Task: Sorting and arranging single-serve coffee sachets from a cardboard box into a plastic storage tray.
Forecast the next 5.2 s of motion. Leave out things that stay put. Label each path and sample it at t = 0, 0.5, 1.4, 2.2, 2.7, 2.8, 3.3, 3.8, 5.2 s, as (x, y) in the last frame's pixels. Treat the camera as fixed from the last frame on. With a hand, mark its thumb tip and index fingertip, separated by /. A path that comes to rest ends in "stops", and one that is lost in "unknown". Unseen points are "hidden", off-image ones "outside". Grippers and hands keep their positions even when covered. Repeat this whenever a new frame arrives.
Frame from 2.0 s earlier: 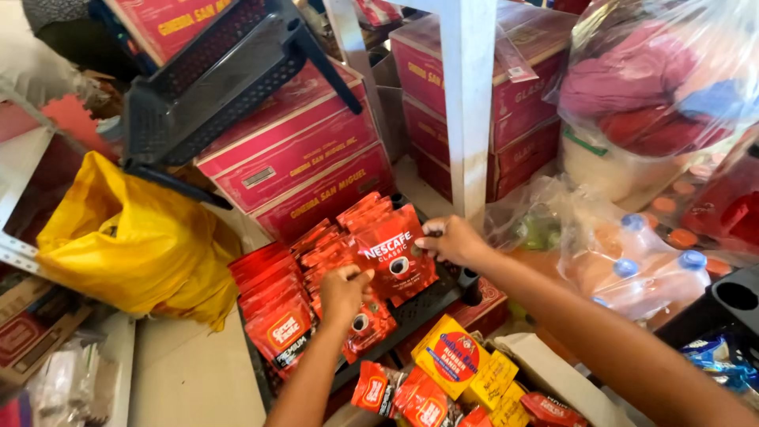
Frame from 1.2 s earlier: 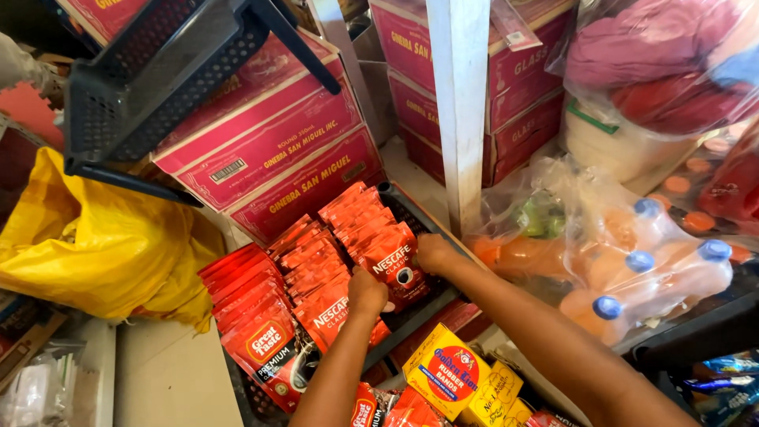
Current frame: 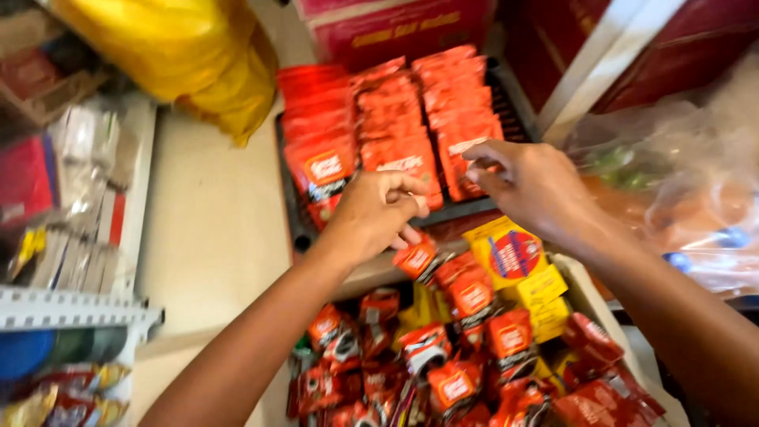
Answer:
red Nescafe Classic pouch: hidden outside outside (397, 299) (411, 266) (407, 264) (408, 266) (425, 234) (433, 170)
left hand: (414, 202)/(426, 193) (391, 294)/(391, 302) outside (369, 224)/(371, 210) (391, 253)/(396, 238) (383, 248)/(390, 234) (338, 213)/(364, 211) (416, 291)/(412, 255) (410, 208)/(414, 191)
right hand: (471, 176)/(470, 153) (425, 285)/(417, 261) (437, 297)/(429, 277) (416, 328)/(410, 300) (429, 265)/(426, 264) (429, 272)/(413, 268) (425, 285)/(407, 278) (439, 292)/(426, 245) (486, 186)/(476, 188)

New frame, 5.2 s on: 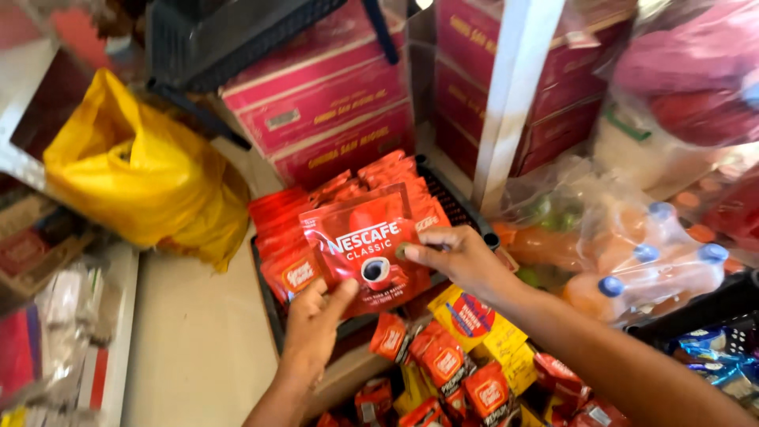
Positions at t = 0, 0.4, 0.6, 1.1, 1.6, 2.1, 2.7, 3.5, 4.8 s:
red Nescafe Classic pouch: (368, 251) (401, 203) (419, 207) (431, 231) (430, 238) (431, 234) (436, 223) stops
left hand: (357, 285)/(360, 270) (385, 225)/(382, 227) (402, 224)/(402, 232) (409, 243)/(412, 244) (414, 248)/(412, 249) (405, 233)/(405, 234) (301, 308)/(310, 295) outside (290, 362)/(272, 346)
right hand: (410, 254)/(406, 257) (438, 195)/(438, 195) (452, 196)/(451, 195) (458, 219)/(459, 221) (454, 230)/(462, 223) (462, 208)/(456, 202) (422, 245)/(413, 223) (388, 386)/(378, 361) (377, 399)/(374, 382)

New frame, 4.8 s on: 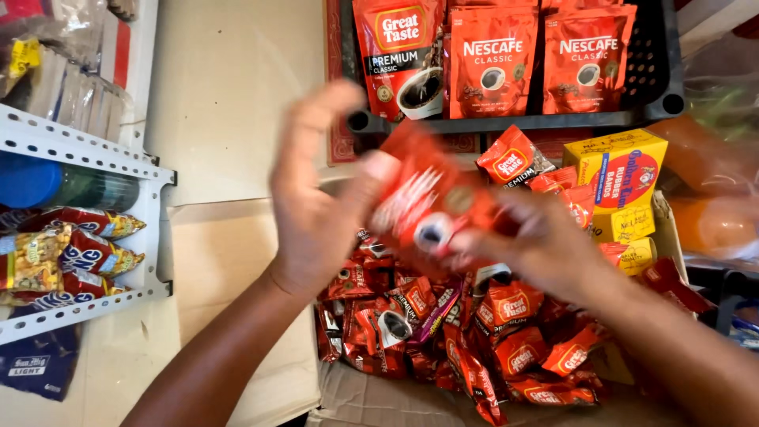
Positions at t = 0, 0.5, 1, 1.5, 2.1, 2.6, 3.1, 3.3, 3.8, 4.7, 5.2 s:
red Nescafe Classic pouch: (429, 204) (441, 153) (442, 169) (446, 147) (419, 160) (499, 169) (438, 186) (478, 160) outside (600, 79) (602, 83)
left hand: (412, 167)/(386, 130) (443, 215)/(431, 175) (422, 187)/(423, 178) (442, 229)/(423, 172) (427, 238)/(405, 174) unknown
right hand: (465, 250)/(462, 229) (465, 227)/(461, 179) (474, 234)/(467, 186) (492, 208)/(475, 183) (508, 205)/(500, 188) (639, 153)/(583, 165) (549, 224)/(575, 219) (582, 188)/(595, 197) outside (652, 98)/(657, 96) (652, 90)/(660, 92)

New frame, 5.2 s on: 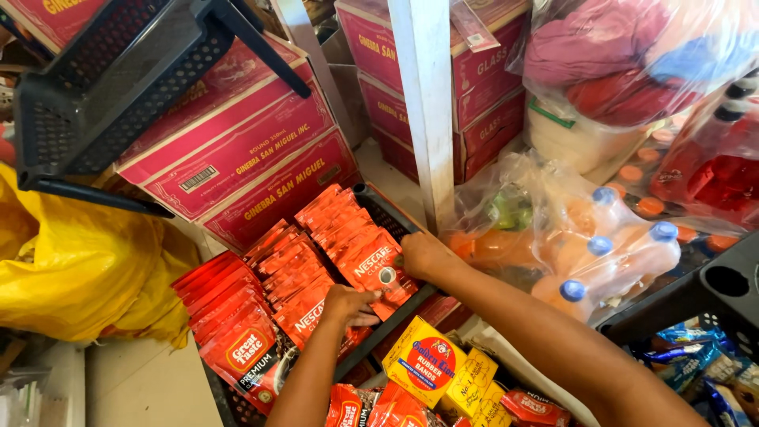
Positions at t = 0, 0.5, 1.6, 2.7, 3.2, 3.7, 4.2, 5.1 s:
red Nescafe Classic pouch: (379, 270) (378, 272) (360, 283) stops
left hand: (376, 291)/(363, 295) (351, 306)/(344, 312) outside unknown
right hand: (402, 261)/(410, 255) (401, 303)/(391, 253) (357, 371)/(347, 336) (356, 384)/(356, 346) (354, 380)/(352, 346) (375, 354)/(375, 320) (391, 337)/(394, 304) outside/(331, 421)

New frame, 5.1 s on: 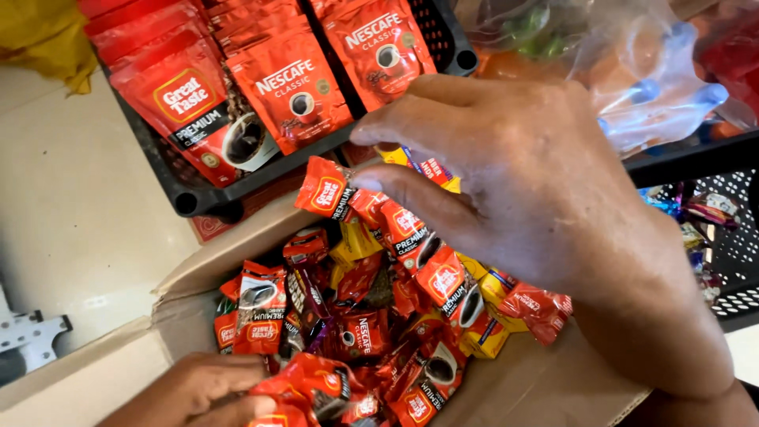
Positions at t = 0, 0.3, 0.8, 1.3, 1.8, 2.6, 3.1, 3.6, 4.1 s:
strip of red Great Taste sachets: (302, 391) (281, 397) (277, 368) (219, 403) (219, 403) hidden hidden hidden hidden
small red Great Taste sachet: (427, 382) (427, 382) (427, 382) (402, 380) (304, 371) hidden hidden hidden hidden
left hand: (269, 410)/(259, 407) (269, 388)/(236, 395) (270, 366)/(282, 343) (389, 374)/(387, 354) (297, 345)/(303, 339) (212, 184)/(223, 180) (134, 121)/(79, 103) (195, 132)/(148, 128) (144, 63)/(61, 25)
right hand: (369, 184)/(369, 142) (356, 193)/(350, 156) (320, 265)/(304, 213) (332, 247)/(308, 189) (346, 225)/(334, 178) (357, 205)/(356, 179) outside outside outside

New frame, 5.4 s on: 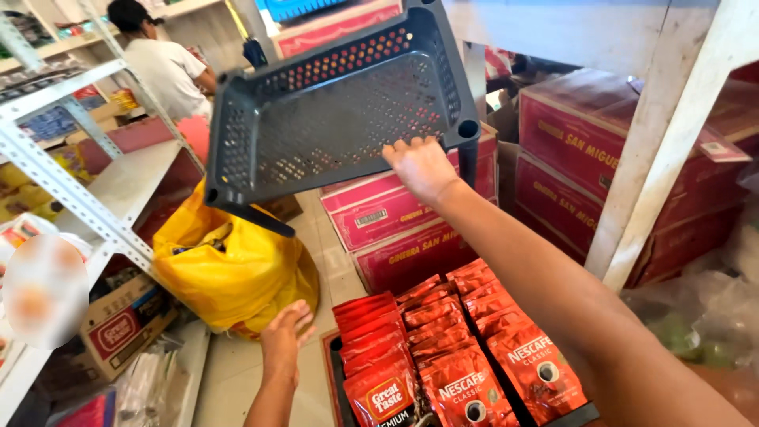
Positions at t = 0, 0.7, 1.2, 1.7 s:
empty black stackable plastic tray: (338, 119) (380, 237) (431, 293) (434, 292)
left hand: (294, 306)/(303, 301) (241, 328)/(255, 322) (285, 370)/(295, 362) outside
right hand: (401, 161)/(396, 156) (549, 228)/(530, 216) (604, 290)/(581, 272) (617, 292)/(590, 271)

